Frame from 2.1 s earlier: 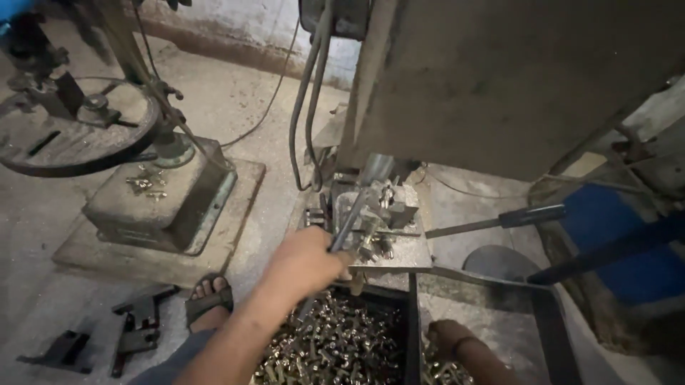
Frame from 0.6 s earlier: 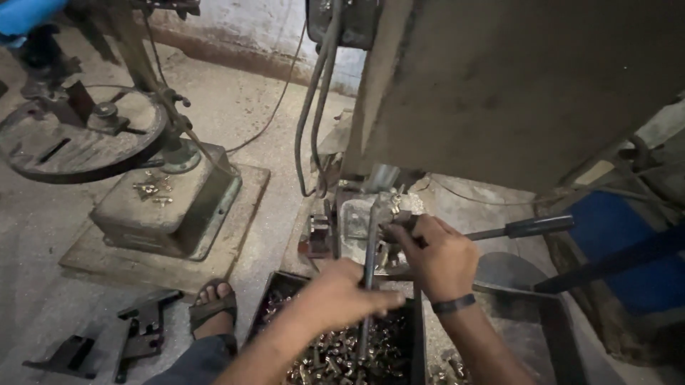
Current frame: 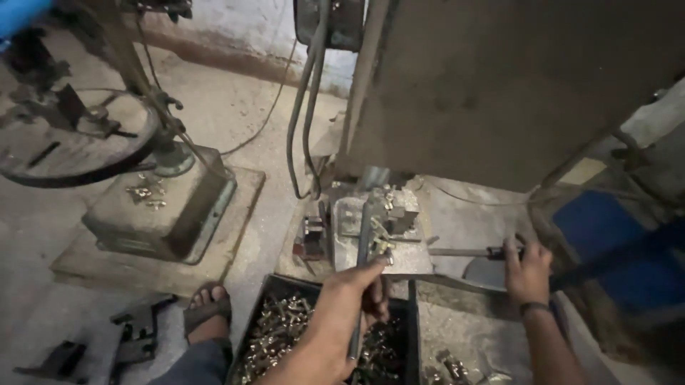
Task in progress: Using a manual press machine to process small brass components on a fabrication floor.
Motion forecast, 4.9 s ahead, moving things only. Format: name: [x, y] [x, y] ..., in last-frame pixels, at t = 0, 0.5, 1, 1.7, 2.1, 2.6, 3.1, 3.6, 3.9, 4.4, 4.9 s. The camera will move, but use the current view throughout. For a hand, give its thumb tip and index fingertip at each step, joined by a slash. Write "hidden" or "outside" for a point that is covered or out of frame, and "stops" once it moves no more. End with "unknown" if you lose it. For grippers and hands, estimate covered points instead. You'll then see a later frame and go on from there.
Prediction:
steel clamp lever rod: [361, 269] [359, 270] [351, 271] [325, 266] [338, 263] [326, 249] [353, 272] [357, 280] [358, 272] [358, 271] [353, 267]
press lever with black grip: [492, 253] [492, 257] [496, 234] [496, 234] [496, 234] [496, 234] [496, 234] [496, 234] [492, 247] [482, 266] [489, 239]
small bunch of brass fittings: [381, 247] [381, 247] [381, 247] [367, 256] [352, 279] hidden hidden hidden hidden hidden hidden
small brass fitting: hidden hidden hidden [395, 295] [385, 322] [377, 217] [384, 209] [385, 203] stops
left hand: [377, 259]/[371, 290] [379, 262]/[380, 288] [369, 274]/[367, 289] [362, 230]/[356, 205] [364, 264]/[367, 262] [334, 256]/[324, 244] [365, 288]/[351, 284] [382, 317]/[347, 305] [379, 262]/[377, 295] [375, 258]/[373, 290] [374, 264]/[375, 291]
right hand: [507, 241]/[521, 242] [528, 240]/[526, 239] [435, 365]/[435, 363] [400, 290]/[397, 248] [399, 324]/[375, 277] [384, 226]/[386, 217] [385, 236]/[390, 219] [388, 229]/[409, 227] [495, 235]/[514, 228] [484, 257]/[493, 250] [502, 295]/[499, 293]

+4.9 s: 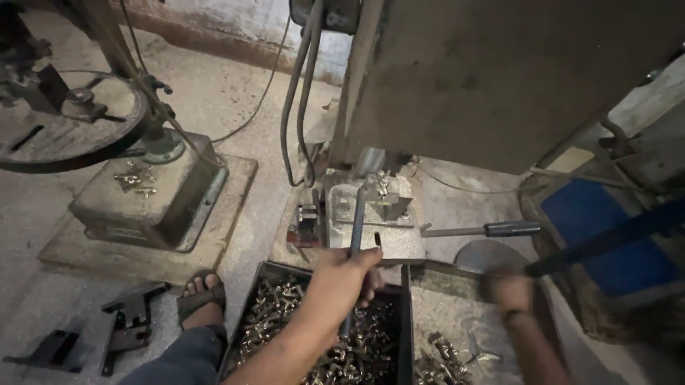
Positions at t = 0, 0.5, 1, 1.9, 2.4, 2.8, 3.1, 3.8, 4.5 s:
steel clamp lever rod: [353, 252] [323, 238] [328, 237] [356, 256] [357, 258] [352, 260] [327, 240] [324, 239] [322, 238]
press lever with black grip: [488, 230] [488, 230] [488, 230] [485, 244] [489, 244] [493, 221] stops
left hand: [374, 250]/[374, 277] [339, 250]/[325, 255] [338, 246]/[316, 247] [376, 246]/[374, 275] [380, 250]/[379, 276] [370, 264]/[358, 290] [341, 254]/[330, 263] [340, 247]/[322, 254] [334, 250]/[320, 260]
right hand: [497, 282]/[494, 280] [434, 346]/[427, 335] [376, 222]/[377, 202] [490, 235]/[499, 230] [518, 230]/[528, 225] [429, 371]/[433, 357] [429, 356]/[423, 344] [367, 228]/[371, 212] [379, 223]/[377, 215]

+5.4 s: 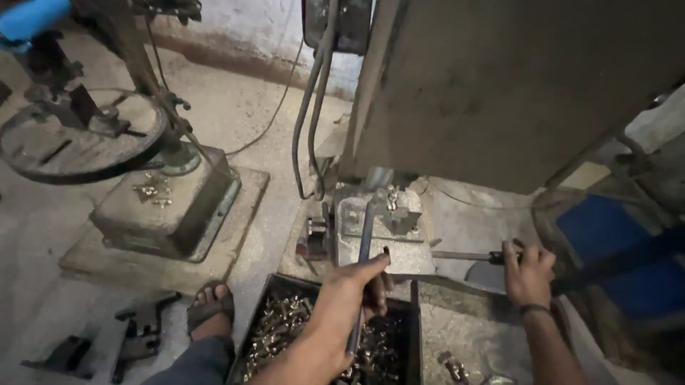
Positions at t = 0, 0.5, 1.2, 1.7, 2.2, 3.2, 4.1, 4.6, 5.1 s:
steel clamp lever rod: [362, 267] [364, 270] [332, 250] [337, 249] [363, 271] [364, 271] [333, 251] [348, 261] [359, 272]
press lever with black grip: [493, 258] [495, 262] [502, 236] [502, 236] [501, 238] [497, 257] [497, 234] [497, 234] [493, 254]
small brass fitting: hidden hidden hidden hidden hidden hidden [422, 280] [379, 206] [391, 206]
left hand: [382, 260]/[383, 286] [384, 263]/[386, 289] [344, 257]/[332, 264] [350, 257]/[331, 264] [382, 262]/[376, 292] [385, 262]/[385, 291] [343, 256]/[332, 259] [370, 279]/[351, 290] [377, 261]/[372, 291]
right hand: [506, 247]/[520, 242] [544, 243]/[537, 253] [443, 344]/[448, 339] [395, 235]/[395, 224] [519, 206]/[540, 199] [551, 252]/[550, 254] [433, 289]/[424, 273] [391, 220]/[403, 210] [508, 246]/[526, 234]

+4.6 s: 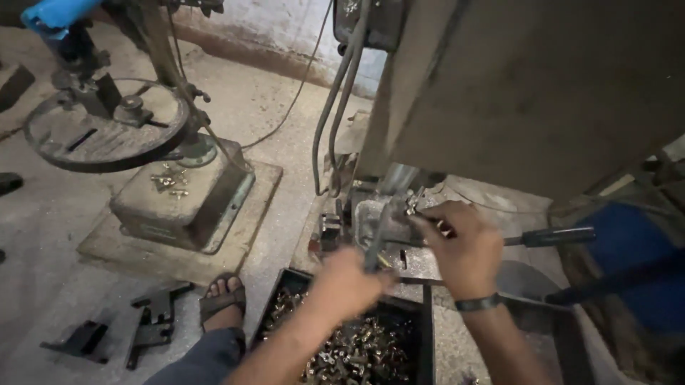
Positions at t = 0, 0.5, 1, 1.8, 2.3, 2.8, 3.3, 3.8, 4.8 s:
steel clamp lever rod: [370, 260] [385, 272] [390, 270] [385, 273] [350, 248] [383, 274] [386, 272] [388, 276] [347, 250]
press lever with black grip: [526, 238] [516, 259] [510, 272] [534, 246] [534, 246] [534, 246] [514, 266] [516, 271] [530, 249]
small brass fitting: hidden hidden hidden hidden [455, 261] [419, 206] stops
left hand: [393, 279]/[373, 289] [403, 261]/[398, 292] [409, 259]/[407, 291] [406, 285]/[394, 302] [362, 257]/[349, 255] [414, 296]/[408, 300] [405, 261]/[394, 296] [408, 266]/[402, 300] [364, 260]/[345, 256]
right hand: [417, 221]/[429, 211] [530, 252]/[549, 240] [525, 266]/[532, 262] [441, 383]/[447, 376] [463, 275]/[464, 264] [453, 214]/[455, 203] [520, 255]/[528, 251] [540, 259]/[544, 261] [462, 322]/[458, 319]

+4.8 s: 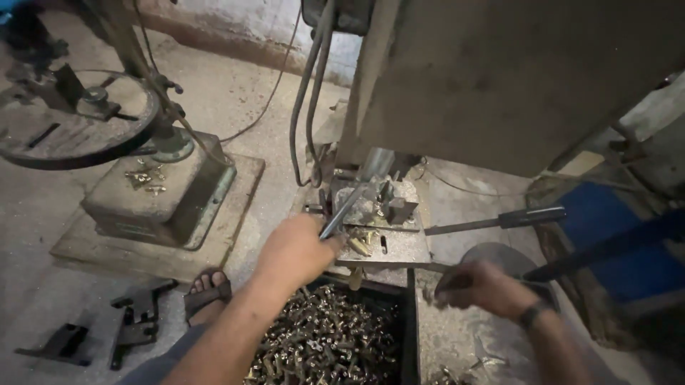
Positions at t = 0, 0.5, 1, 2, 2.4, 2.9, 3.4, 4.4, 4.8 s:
steel clamp lever rod: [325, 233] [327, 251] [339, 244] [359, 260] stops
press lever with black grip: [502, 220] [502, 220] [502, 220] [502, 220] [493, 237] [485, 255] [500, 226] stops
small brass fitting: [437, 299] [411, 213] [389, 205] [391, 191] stops
left hand: [342, 242]/[324, 240] [366, 205]/[356, 196] [357, 253]/[354, 264] [381, 285]/[373, 271] [383, 245]/[379, 275] [382, 244]/[377, 272] [384, 254]/[383, 271] [386, 261]/[387, 278] [388, 259]/[388, 276]
right hand: [442, 298]/[438, 295] [418, 218]/[419, 204] [395, 223]/[396, 208] [387, 251]/[391, 216] [490, 234]/[517, 223] [483, 253]/[495, 243] [521, 299]/[531, 307] [448, 337]/[454, 336] [427, 350]/[435, 341]

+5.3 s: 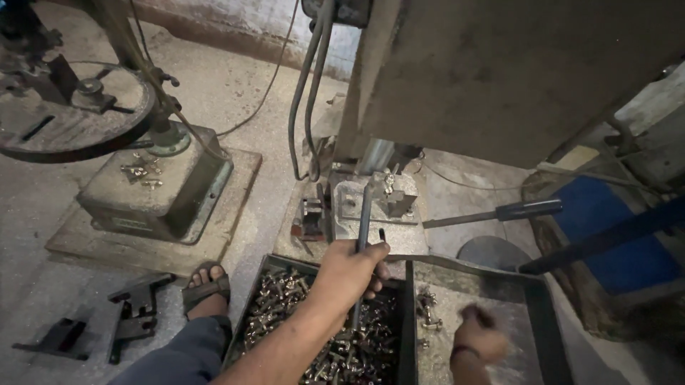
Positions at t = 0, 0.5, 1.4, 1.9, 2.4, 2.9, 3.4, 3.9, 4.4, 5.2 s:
steel clamp lever rod: [362, 248] [329, 230] [361, 251] [358, 249] [351, 242] [325, 230] [358, 255] [357, 248] [361, 248] [328, 232]
press lever with black grip: [499, 213] [499, 213] [491, 234] [479, 244] [495, 217] [495, 217] [495, 217] [484, 234] [484, 244] [495, 217]
small brass fitting: hidden [386, 198] [389, 185] [389, 185] [389, 185] hidden hidden hidden hidden hidden
small brass fitting: hidden hidden hidden hidden hidden [425, 265] [385, 188] [386, 182] [386, 182] hidden
left hand: [384, 248]/[385, 267] [340, 238]/[328, 241] [381, 239]/[378, 269] [381, 240]/[383, 270] [364, 252]/[347, 269] [334, 236]/[318, 238] [386, 277]/[378, 261] [376, 239]/[377, 271] [382, 241]/[383, 269] [339, 241]/[323, 240]
right hand: [466, 312]/[475, 315] [399, 210]/[402, 200] [492, 223]/[512, 224] [496, 230]/[502, 232] [430, 349]/[434, 340] [443, 278]/[437, 271] [414, 191]/[421, 185] [506, 224]/[522, 216] [508, 235]/[512, 233] [434, 352]/[435, 347]

